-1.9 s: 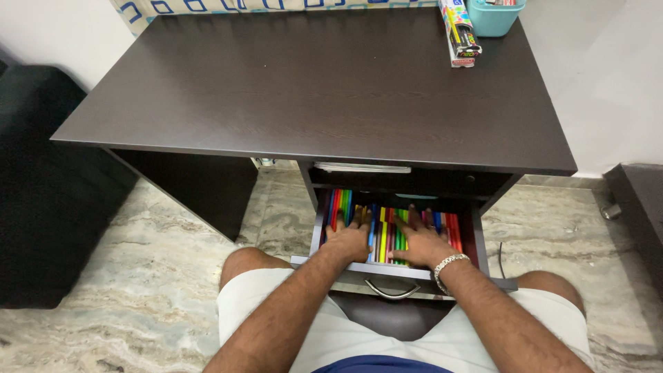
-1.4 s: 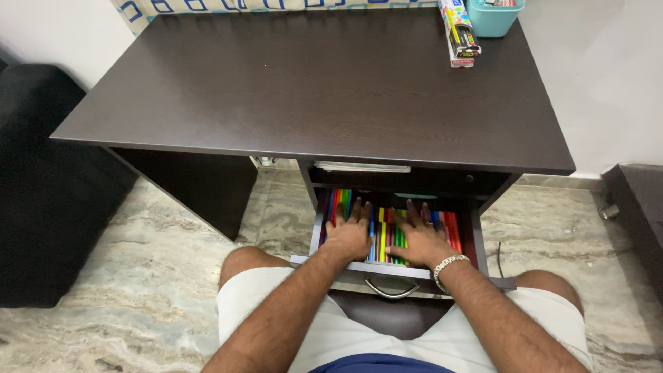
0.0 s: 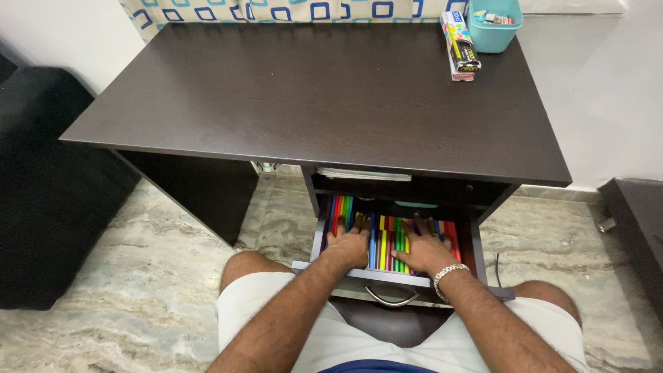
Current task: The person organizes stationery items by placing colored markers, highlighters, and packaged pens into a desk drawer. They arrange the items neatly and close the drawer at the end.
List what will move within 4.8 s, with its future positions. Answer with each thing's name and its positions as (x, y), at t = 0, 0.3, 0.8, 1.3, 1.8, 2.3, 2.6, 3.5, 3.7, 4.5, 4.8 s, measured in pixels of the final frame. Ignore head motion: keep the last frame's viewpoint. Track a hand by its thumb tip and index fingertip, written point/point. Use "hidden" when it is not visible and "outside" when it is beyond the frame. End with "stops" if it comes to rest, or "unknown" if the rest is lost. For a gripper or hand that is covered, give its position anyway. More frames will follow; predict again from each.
teal plastic tub with small stationery: (416, 205) (416, 205) (416, 206) (415, 208) (415, 208) (420, 207) (419, 202) (410, 231) (399, 224) (391, 121) (396, 114)
left hand: (365, 253)/(368, 221) (367, 249)/(368, 212) (372, 250)/(368, 213) (371, 250)/(369, 214) (373, 248)/(369, 213) (375, 248)/(369, 215) (373, 245)/(365, 213) (371, 215)/(365, 200) (376, 211)/(368, 199) (360, 108)/(363, 100) (365, 90)/(370, 104)
right hand: (392, 253)/(402, 219) (395, 239)/(412, 206) (401, 239)/(417, 210) (401, 240)/(419, 210) (400, 243)/(413, 213) (403, 243)/(412, 216) (408, 234)/(417, 210) (407, 272)/(413, 250) (400, 275)/(405, 251) (554, 111)/(534, 101) (396, 118)/(394, 104)

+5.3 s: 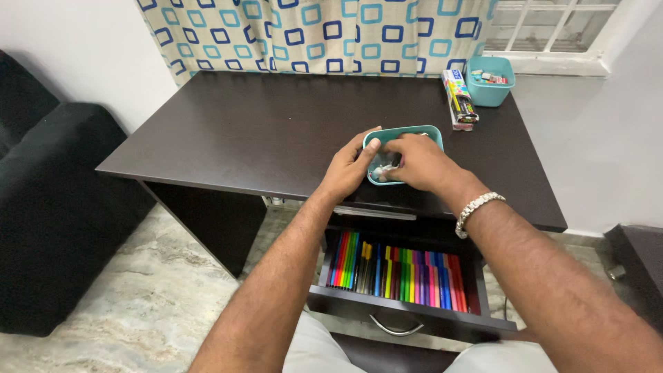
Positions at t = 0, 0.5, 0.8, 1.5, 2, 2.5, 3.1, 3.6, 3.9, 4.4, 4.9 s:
teal plastic tub with small stationery: (402, 153) (398, 159) (393, 159) (394, 163) (393, 269) (392, 275) (407, 265) (410, 265) (414, 260) (416, 256) (422, 248)
left hand: (376, 142)/(381, 131) (375, 142)/(378, 140) (372, 140)/(375, 144) (366, 148)/(366, 141) (364, 246)/(366, 240) (369, 252)/(366, 260) (392, 255)/(376, 248) (390, 257)/(385, 259) (389, 251)/(387, 251) (387, 247)/(388, 241) (392, 240)/(388, 236)
right hand: (383, 177)/(383, 155) (408, 146)/(404, 142) (390, 159)/(393, 152) (413, 162)/(423, 153) (433, 253)/(433, 251) (426, 271)/(423, 276) (434, 276)/(429, 275) (442, 268)/(435, 275) (443, 268)/(438, 265) (449, 265)/(449, 257) (443, 270)/(439, 265)

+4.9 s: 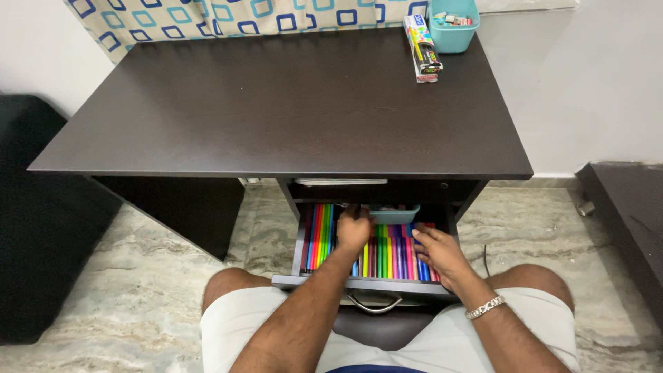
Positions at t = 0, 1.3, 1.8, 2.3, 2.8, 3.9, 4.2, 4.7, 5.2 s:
teal plastic tub with small stationery: (394, 213) (411, 204) (410, 204) (405, 209) (405, 209) hidden hidden hidden hidden
colorful DOMS pencil box: (423, 45) (423, 45) (423, 45) (423, 45) (423, 45) (423, 45) (423, 45) (421, 47) (417, 58)
left hand: (365, 209)/(361, 204) (399, 210)/(392, 204) (390, 212)/(378, 201) (344, 223)/(344, 219) (334, 236)/(332, 230) (388, 140)/(375, 118) (397, 125)/(381, 102) (402, 104)/(384, 82) (396, 113)/(379, 89)
right hand: (415, 233)/(412, 229) (414, 230)/(409, 234) (411, 230)/(406, 234) (404, 240)/(401, 239) (389, 249)/(393, 240) (410, 132)/(426, 115) (415, 113)/(445, 81) (410, 73)/(447, 51) (431, 77)/(448, 63)

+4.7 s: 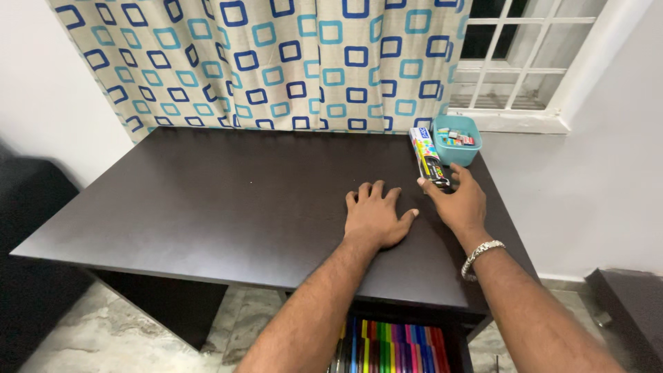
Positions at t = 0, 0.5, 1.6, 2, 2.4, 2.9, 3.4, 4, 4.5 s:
colorful DOMS pencil box: (429, 157) (425, 167) (377, 216) (384, 218) (387, 229) (375, 277) (368, 342) (416, 341) (369, 309)
left hand: (414, 214)/(395, 189) (407, 221)/(390, 195) (378, 240)/(335, 200) (373, 237)/(336, 201) (369, 255)/(335, 218) (346, 298)/(319, 273) (337, 353)/(315, 326) (385, 333)/(370, 309) (349, 317)/(327, 299)
right hand: (420, 184)/(455, 166) (440, 189)/(456, 177) (423, 243)/(435, 218) (426, 240)/(438, 211) (422, 243)/(435, 212) (418, 298)/(431, 258) (409, 370)/(419, 329) outside/(465, 351) (406, 330)/(423, 310)

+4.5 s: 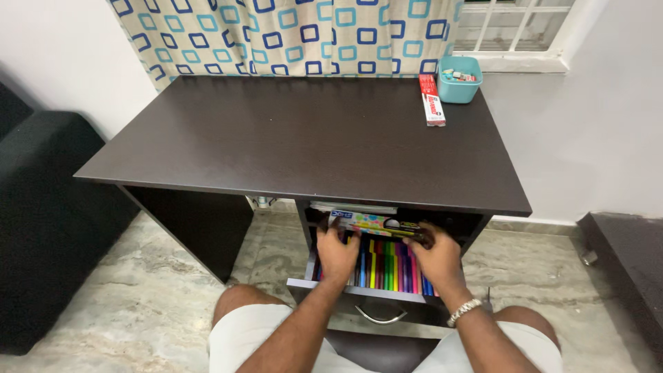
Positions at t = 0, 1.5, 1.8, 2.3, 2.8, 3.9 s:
colorful DOMS pencil box: (375, 225) (350, 215) (350, 214) (350, 214) (351, 216) (365, 214)
left hand: (358, 233)/(339, 219) (363, 253)/(346, 215) (367, 254)/(350, 213) (365, 257)/(350, 215) (367, 255)/(353, 215) (414, 157)/(395, 132)
right hand: (407, 240)/(422, 225) (383, 255)/(391, 224) (384, 259)/(391, 223) (384, 263)/(388, 223) (386, 254)/(392, 221) (413, 159)/(439, 125)

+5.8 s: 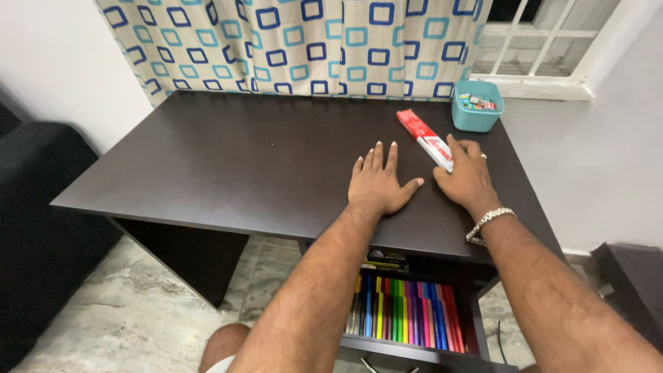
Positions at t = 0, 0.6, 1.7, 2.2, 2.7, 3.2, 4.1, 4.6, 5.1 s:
red and white pencil box: (427, 141) (408, 178) (395, 222) (396, 241) (385, 299) (378, 285) (362, 257) stops
left hand: (421, 180)/(390, 141) (397, 195)/(365, 146) (359, 233)/(344, 208) (358, 251)/(340, 218) (345, 310)/(329, 274) (346, 288)/(325, 262) (328, 263)/(310, 250) (321, 259)/(312, 249) (322, 262)/(306, 258)
right hand: (440, 169)/(452, 137) (442, 200)/(434, 173) (421, 232)/(430, 210) (424, 254)/(435, 225) (413, 310)/(424, 274) (406, 295)/(424, 270) (392, 268)/(410, 250) (395, 270)/(415, 251) (395, 278)/(409, 252)

